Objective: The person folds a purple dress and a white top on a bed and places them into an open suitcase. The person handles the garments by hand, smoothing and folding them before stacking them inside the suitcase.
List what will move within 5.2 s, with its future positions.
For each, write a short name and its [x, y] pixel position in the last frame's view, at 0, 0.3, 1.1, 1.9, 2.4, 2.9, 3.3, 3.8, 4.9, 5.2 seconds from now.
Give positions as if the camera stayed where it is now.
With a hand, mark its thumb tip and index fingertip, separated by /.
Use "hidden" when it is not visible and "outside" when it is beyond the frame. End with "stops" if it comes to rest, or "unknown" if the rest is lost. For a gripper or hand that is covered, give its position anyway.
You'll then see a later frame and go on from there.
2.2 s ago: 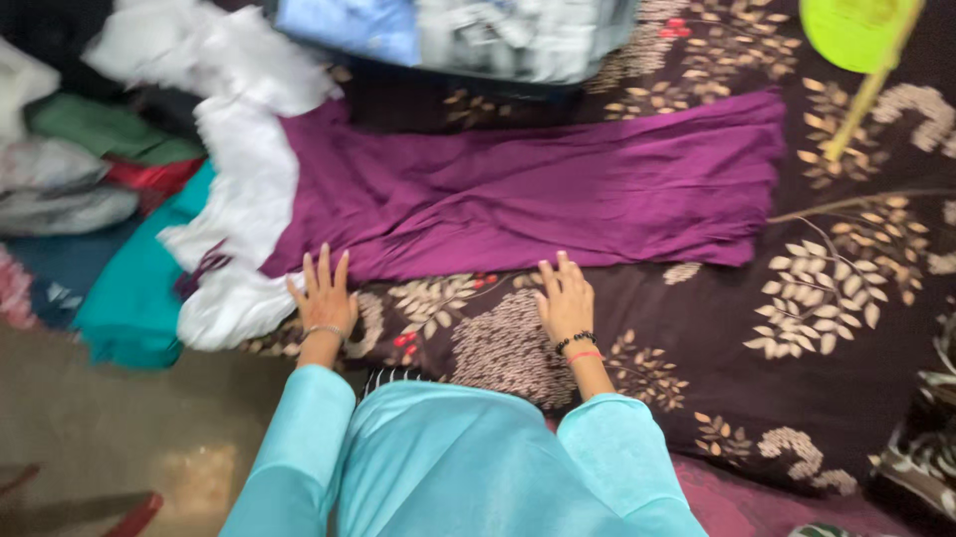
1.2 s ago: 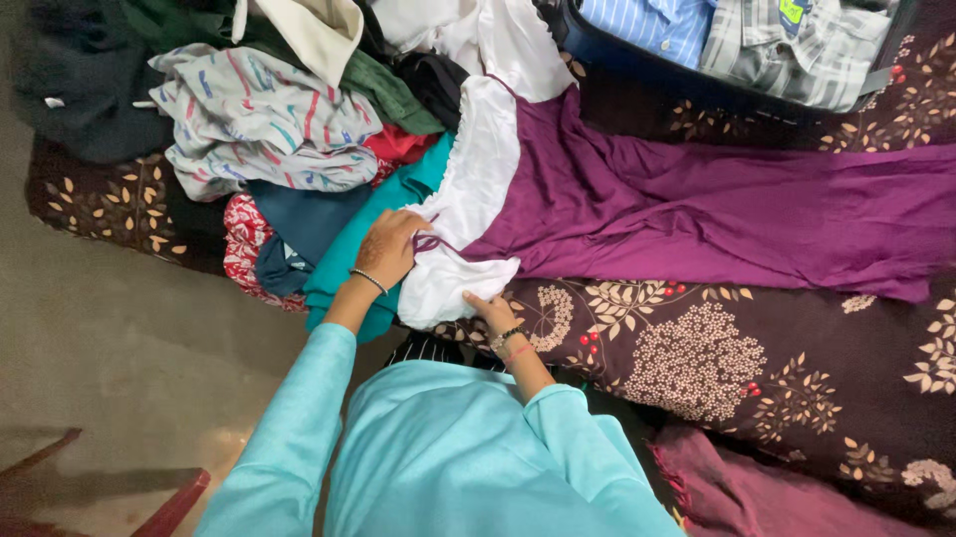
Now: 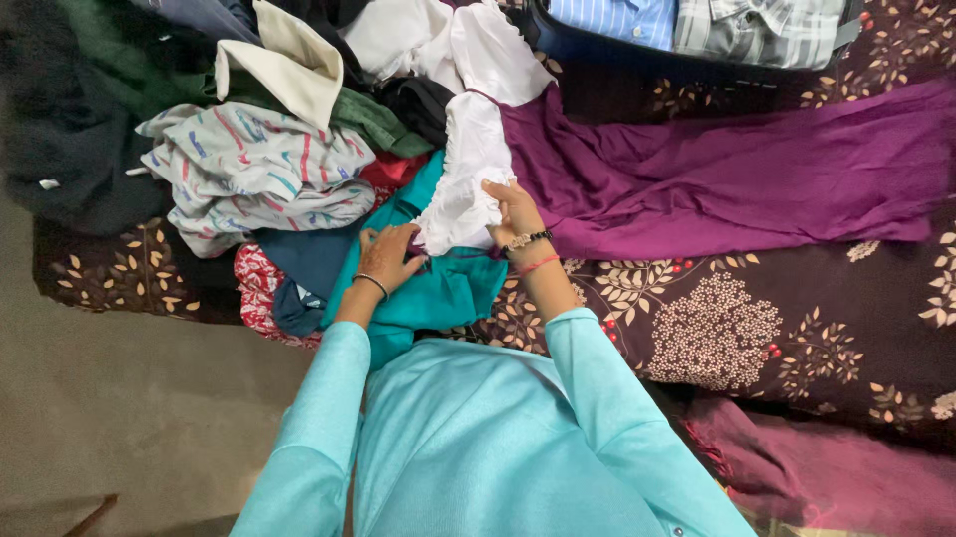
left hand: [424, 261]/[419, 230] [416, 230]/[408, 233] [398, 205]/[391, 203] [377, 172]/[384, 163] [421, 235]/[402, 209] [442, 228]/[442, 215] [386, 200]/[412, 203] [422, 221]/[412, 191] [512, 221]/[522, 202] [479, 122]/[462, 101]
right hand: [487, 190]/[488, 176] [493, 196]/[488, 182] [465, 255]/[466, 254] [464, 191]/[464, 175] [456, 175]/[449, 163] [464, 172]/[478, 146] [445, 248]/[433, 226] [533, 218]/[529, 197] [584, 231]/[574, 214] [581, 164]/[581, 141]

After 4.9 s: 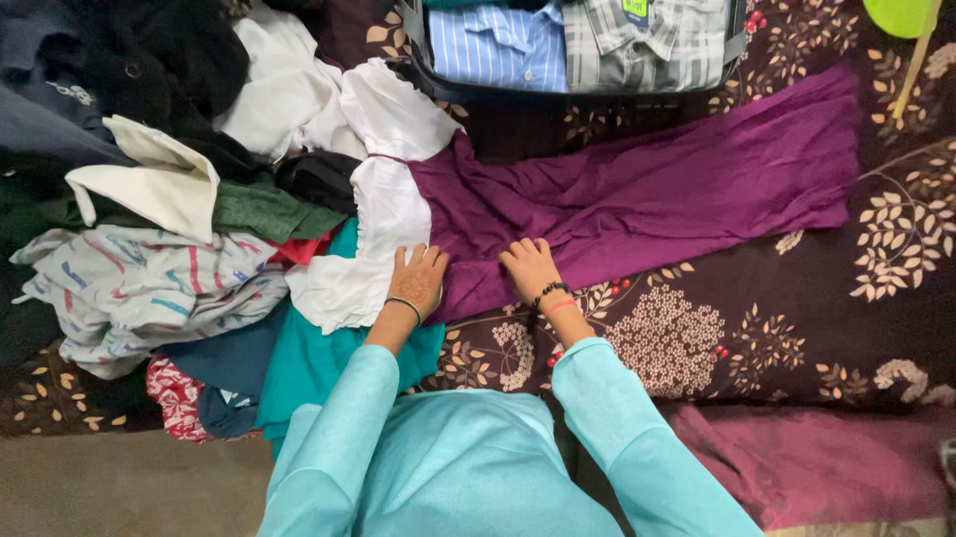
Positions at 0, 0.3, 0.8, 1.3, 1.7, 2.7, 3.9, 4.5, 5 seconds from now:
purple dress with white yoke and sleeves: [605, 212] [607, 211] [589, 193] [576, 184] [593, 197] [586, 190] [599, 216] [586, 220] [579, 231]
left hand: [437, 277]/[445, 255] [384, 183]/[362, 165] [326, 168]/[317, 165] [312, 160]/[306, 151] [359, 192]/[367, 185] [348, 197]/[335, 181] [401, 239]/[405, 219] [349, 241]/[342, 193] [383, 321]/[390, 294]
right hand: [515, 271]/[502, 256] [497, 210]/[493, 187] [396, 99]/[376, 63] [371, 78]/[363, 63] [368, 108]/[352, 84] [365, 174]/[351, 141] [529, 222]/[529, 206] [476, 295]/[469, 273] [464, 341]/[451, 316]

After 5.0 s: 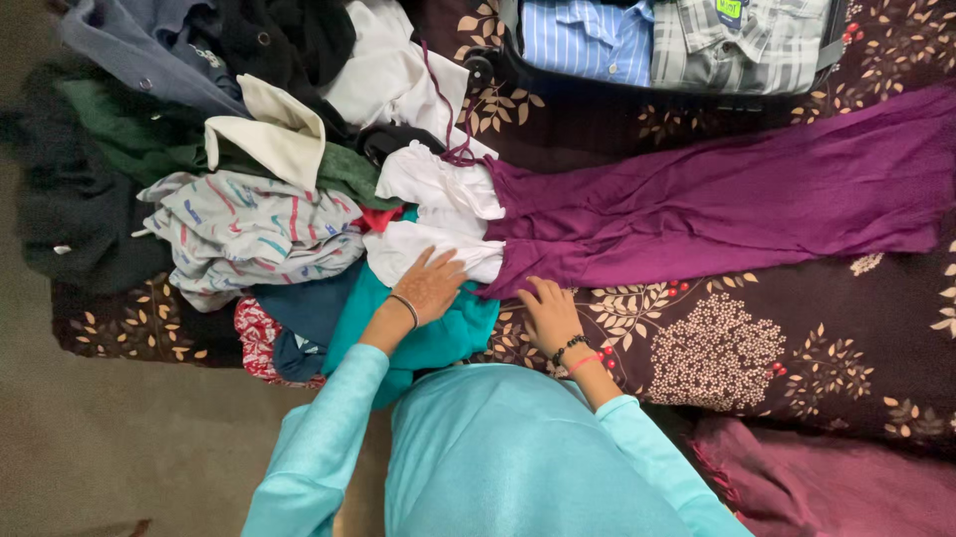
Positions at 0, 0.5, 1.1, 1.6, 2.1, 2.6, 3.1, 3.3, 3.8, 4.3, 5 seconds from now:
purple dress with white yoke and sleeves: [657, 218] [668, 223] [681, 218] [730, 197] [734, 204] [807, 187] [835, 181] [841, 185] [838, 182] [777, 202] [600, 256]
left hand: [454, 290]/[463, 265] [444, 299]/[457, 268] [551, 254]/[561, 231] [580, 221]/[589, 199] [623, 226]/[628, 215] [743, 219]/[761, 183] [866, 243]/[865, 221] [891, 238]/[887, 213] [912, 187]/[888, 175] [740, 201]/[707, 161] [513, 236]/[534, 173]
right hand: [530, 318]/[520, 291] [540, 328]/[535, 297] [633, 304]/[633, 281] [703, 296]/[704, 271] [739, 252]/[738, 237] [799, 216]/[813, 182] [952, 225]/outside outside [953, 185]/outside [760, 241]/[768, 206] [517, 289]/[528, 248]

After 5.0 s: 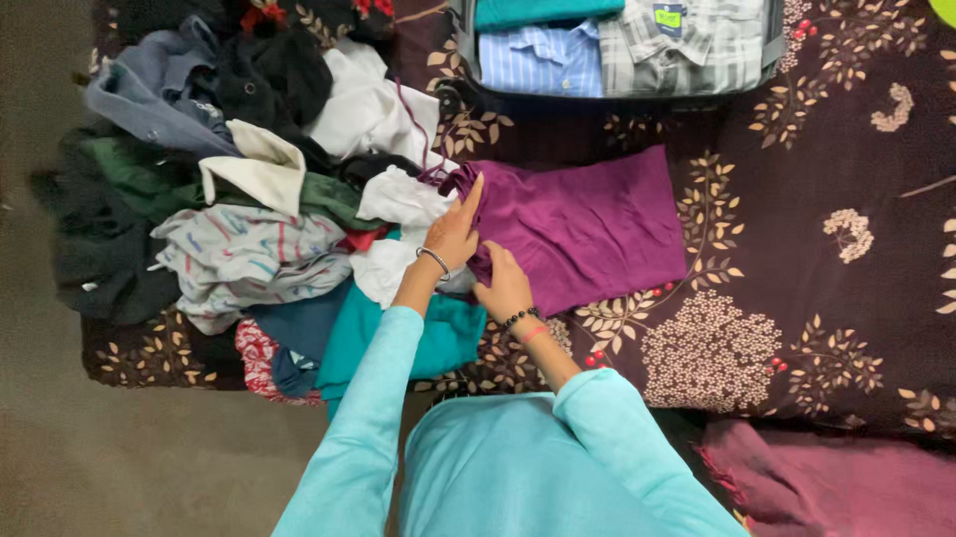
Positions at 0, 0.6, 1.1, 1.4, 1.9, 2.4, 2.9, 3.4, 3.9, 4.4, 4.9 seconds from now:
purple dress with white yoke and sleeves: [538, 236] [480, 241] [485, 222] [486, 220] [485, 212] [493, 211] [480, 216] [434, 220] [435, 233] [420, 239] [532, 175]
left hand: [472, 232]/[479, 172] [365, 231]/[373, 180] [476, 237]/[480, 200] [420, 217]/[407, 180] [482, 189]/[485, 151] [491, 179]/[494, 135] [486, 200]/[495, 194] [385, 232]/[379, 218] [377, 241]/[353, 224] [431, 258]/[404, 239] [449, 179]/[500, 171]
right hand: [480, 280]/[485, 241] [384, 297]/[384, 250] [560, 227]/[577, 195] [585, 236]/[595, 200] [589, 183]/[568, 138] [621, 170]/[647, 130] [583, 210]/[596, 188] [402, 275]/[386, 240] [497, 236]/[500, 223] [462, 238]/[472, 215] [545, 228]/[527, 165]

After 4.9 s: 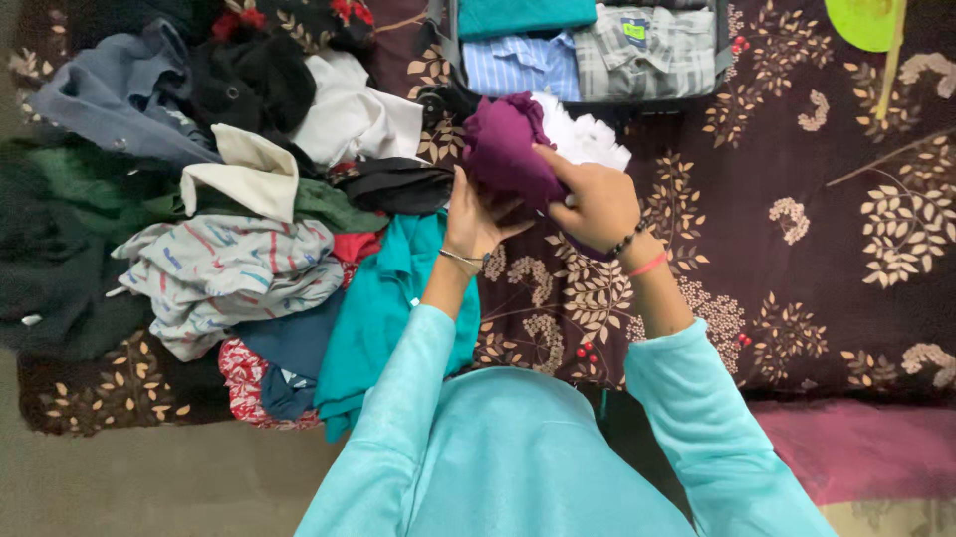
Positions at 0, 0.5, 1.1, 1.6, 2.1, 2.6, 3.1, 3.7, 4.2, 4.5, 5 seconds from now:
purple dress with white yoke and sleeves: [538, 161] [545, 248] [533, 266] [536, 271] [543, 268] [542, 271] [544, 272] [564, 253] outside outside outside
left hand: [457, 168]/[500, 163] [484, 308]/[479, 296] [475, 318]/[462, 310] [499, 265]/[482, 250] [510, 244]/[503, 231] [501, 248]/[468, 230] [515, 262]/[487, 269] [530, 238]/[514, 232] outside outside outside
right hand: [556, 207]/[539, 149] [530, 346]/[517, 311] [572, 341]/[582, 332] [577, 282]/[585, 277] [596, 267]/[599, 262] [598, 279]/[619, 279] [578, 286]/[575, 295] [617, 252]/[608, 235] outside outside outside

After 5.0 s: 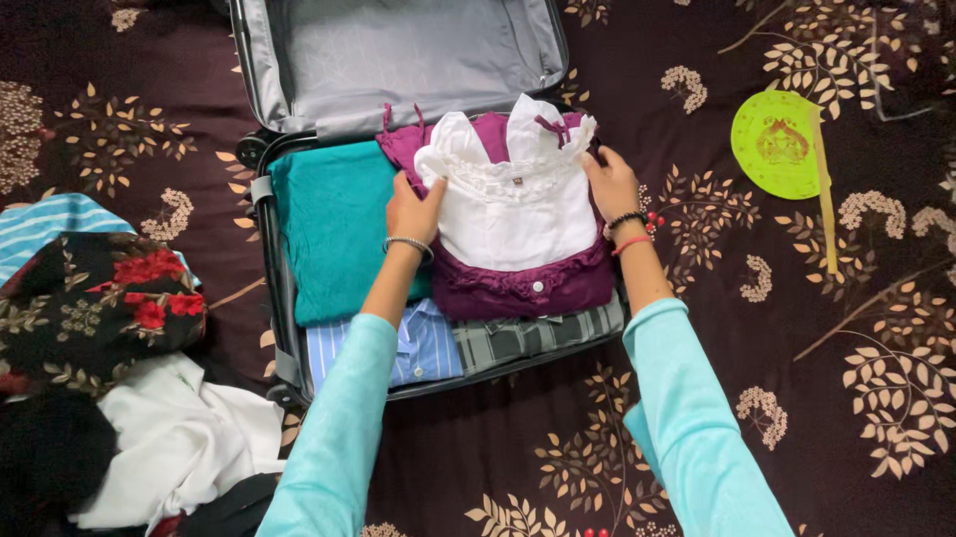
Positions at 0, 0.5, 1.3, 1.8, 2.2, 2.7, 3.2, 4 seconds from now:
purple dress with white yoke and sleeves: [511, 212] [506, 209] [506, 215] [510, 214] [505, 211] [498, 218] [465, 234] [358, 358]
left hand: [445, 179]/[401, 168] [446, 157]/[427, 142] [460, 156]/[435, 159] [461, 162]/[443, 141] [484, 166]/[462, 137] [472, 167]/[455, 148] [483, 324]/[472, 270] outside
right hand: [583, 161]/[592, 150] [553, 134]/[548, 112] [552, 138]/[544, 124] [561, 119]/[561, 115] [517, 131]/[526, 147] [514, 155]/[520, 128] [518, 293]/[526, 247] outside

